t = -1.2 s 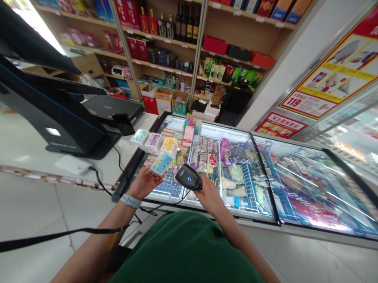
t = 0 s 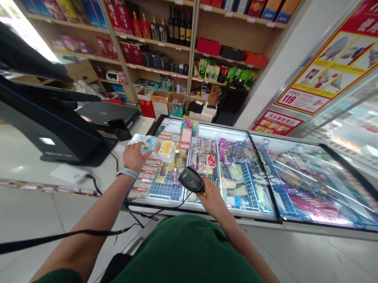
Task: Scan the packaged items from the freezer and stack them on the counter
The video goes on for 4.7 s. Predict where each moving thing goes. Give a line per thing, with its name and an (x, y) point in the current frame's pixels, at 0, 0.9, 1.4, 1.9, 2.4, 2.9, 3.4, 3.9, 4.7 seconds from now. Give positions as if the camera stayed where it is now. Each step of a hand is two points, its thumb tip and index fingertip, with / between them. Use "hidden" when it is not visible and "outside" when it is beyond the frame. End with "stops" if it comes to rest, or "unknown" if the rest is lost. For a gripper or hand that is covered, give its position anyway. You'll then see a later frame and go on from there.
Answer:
black handheld barcode scanner: (191, 180) (217, 185) (234, 200) (229, 195) (209, 181) (192, 180) (192, 180) (196, 181) (199, 180)
clear box with red label: (211, 160) (211, 160) (211, 160) (199, 162) (181, 164) (164, 166) (165, 166) (158, 149) (166, 148)
left hand: (152, 151)/(144, 144) (194, 170)/(189, 165) (221, 168)/(211, 160) unknown
right hand: (199, 191)/(197, 182) (221, 198)/(222, 192) (235, 210)/(237, 208) (230, 206)/(232, 203) (212, 192)/(213, 187) (200, 192)/(197, 182) (200, 191)/(198, 181) (203, 191)/(201, 183) (205, 191)/(204, 184)

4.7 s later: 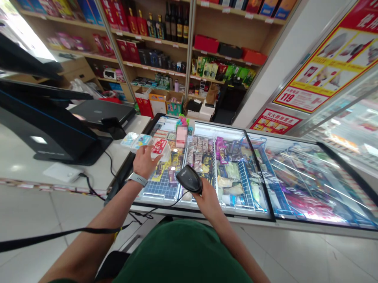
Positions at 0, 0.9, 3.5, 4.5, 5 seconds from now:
black handheld barcode scanner: (190, 179) (180, 163) outside (120, 174) (124, 170)
left hand: (162, 156)/(155, 147) (99, 173)/(105, 173) outside (114, 190)/(122, 179) (121, 183)/(128, 171)
right hand: (195, 191)/(194, 184) (175, 171)/(179, 166) unknown

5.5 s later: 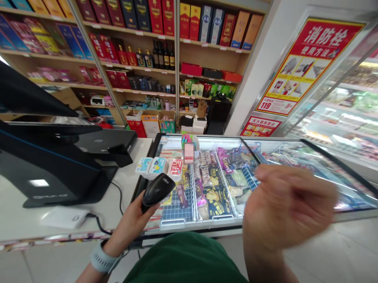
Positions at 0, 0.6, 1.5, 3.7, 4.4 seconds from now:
black handheld barcode scanner: (158, 189) (150, 196) (151, 201) (170, 196) (165, 200)
clear box with red label: (175, 167) (175, 167) (180, 165) hidden (218, 170)
left hand: (159, 204)/(157, 191) (152, 209)/(150, 197) (150, 215)/(150, 206) (173, 212)/(170, 205) (168, 216)/(166, 207)
right hand: (254, 177)/(255, 168) (165, 177)/(182, 161) (177, 171)/(183, 165) unknown

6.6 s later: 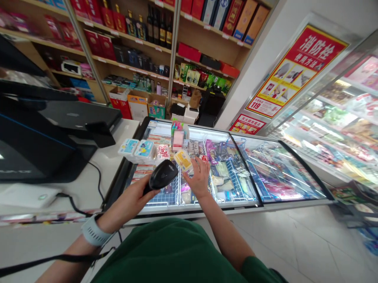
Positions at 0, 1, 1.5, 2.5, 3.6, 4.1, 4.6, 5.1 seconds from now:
black handheld barcode scanner: (162, 175) (163, 177) (155, 180) (136, 187) (146, 151) (171, 171) (183, 180) (185, 180)
clear box with yellow label: (184, 160) (187, 163) (205, 160) stops
clear box with red and white label: (164, 151) (164, 151) (164, 151) (164, 151) (168, 155) (189, 164) (197, 164) (197, 166)
left hand: (159, 189)/(161, 176) (159, 190)/(160, 179) (151, 192)/(153, 183) (132, 201)/(133, 192) (137, 169)/(142, 158) (159, 183)/(166, 170) (175, 191)/(179, 183) (178, 191)/(181, 183)
right hand: (184, 171)/(191, 160) (187, 173)/(196, 163) (204, 163)/(211, 162) (162, 160)/(175, 153) (165, 161)/(174, 153) (186, 172)/(195, 164) (196, 173)/(204, 165) (197, 173)/(204, 166)

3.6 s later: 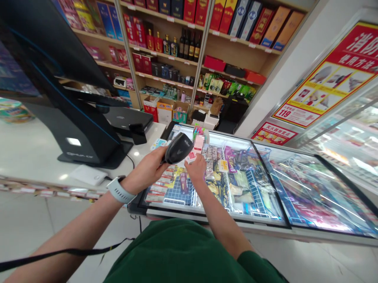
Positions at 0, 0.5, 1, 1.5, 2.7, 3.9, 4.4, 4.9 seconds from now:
black handheld barcode scanner: (178, 149) (195, 169) (205, 179) (207, 180) (205, 171) (200, 164) (203, 162) (207, 167)
clear box with red and white label: (191, 156) (210, 165) (218, 167) (219, 169) (227, 164) stops
left hand: (171, 162)/(174, 154) (184, 179)/(190, 168) (198, 188)/(201, 181) (200, 189)/(203, 182) (199, 179)/(201, 172) unknown
right hand: (188, 161)/(196, 155) (207, 174)/(216, 167) (216, 176)/(224, 170) (217, 177)/(225, 170) (226, 170)/(233, 168) (184, 173)/(186, 168) (184, 174)/(186, 166) (184, 183)/(187, 171)

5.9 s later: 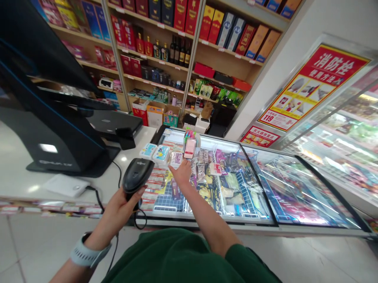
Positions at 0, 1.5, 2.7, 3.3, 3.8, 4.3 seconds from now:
black handheld barcode scanner: (137, 175) (179, 180) (197, 179) (191, 178) (185, 179) (176, 180)
clear box with purple label: (176, 159) (194, 164) (217, 170) (218, 167) stops
left hand: (144, 189)/(144, 183) (176, 193)/(177, 184) (195, 189)/(195, 178) (189, 187)/(189, 181) (183, 188)/(184, 182) (173, 190)/(175, 182)
right hand: (171, 166)/(184, 160) (194, 173)/(202, 165) (215, 178)/(223, 173) (217, 171)/(224, 171) (187, 167)/(195, 162) (170, 163)/(183, 159)

